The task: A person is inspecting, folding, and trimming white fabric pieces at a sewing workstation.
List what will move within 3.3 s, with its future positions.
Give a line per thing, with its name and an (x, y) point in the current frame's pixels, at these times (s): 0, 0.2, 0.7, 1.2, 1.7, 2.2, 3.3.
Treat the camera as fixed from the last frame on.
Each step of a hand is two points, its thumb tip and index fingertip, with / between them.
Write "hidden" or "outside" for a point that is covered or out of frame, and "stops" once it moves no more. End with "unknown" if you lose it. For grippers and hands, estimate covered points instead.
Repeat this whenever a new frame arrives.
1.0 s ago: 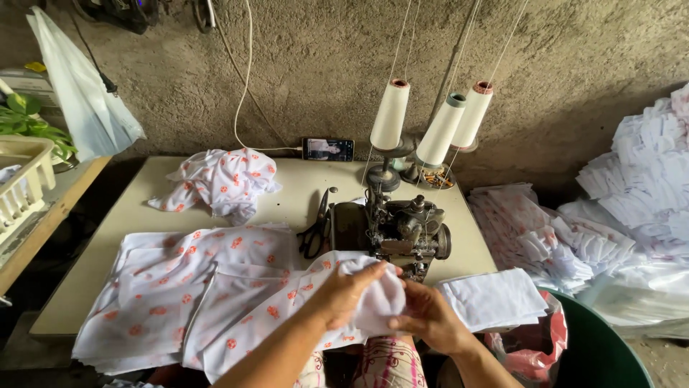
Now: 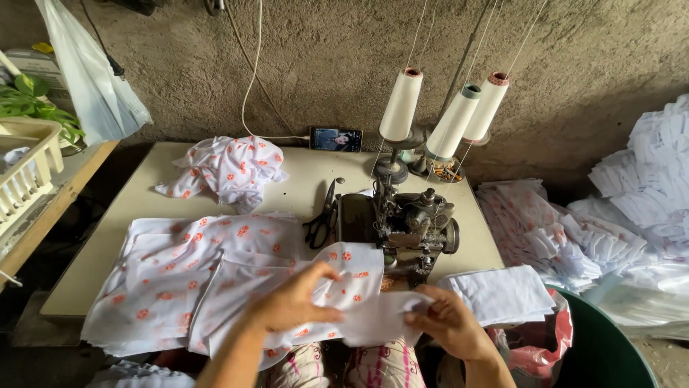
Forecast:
white fabric strip: (379, 317) (390, 339) (353, 294) (369, 305) (365, 291) (364, 295) (370, 312)
left hand: (342, 316)/(343, 283) (385, 339)/(368, 325) (336, 258)/(336, 255) (339, 247)/(343, 250) (340, 235)/(343, 230) (346, 231)/(343, 228) (364, 244)/(364, 235)
right hand: (404, 318)/(395, 308) (370, 308)/(373, 314) (383, 329)/(381, 327) (408, 343)/(373, 327) (386, 348)/(395, 357) (387, 347)/(390, 359) (374, 366)/(375, 357)

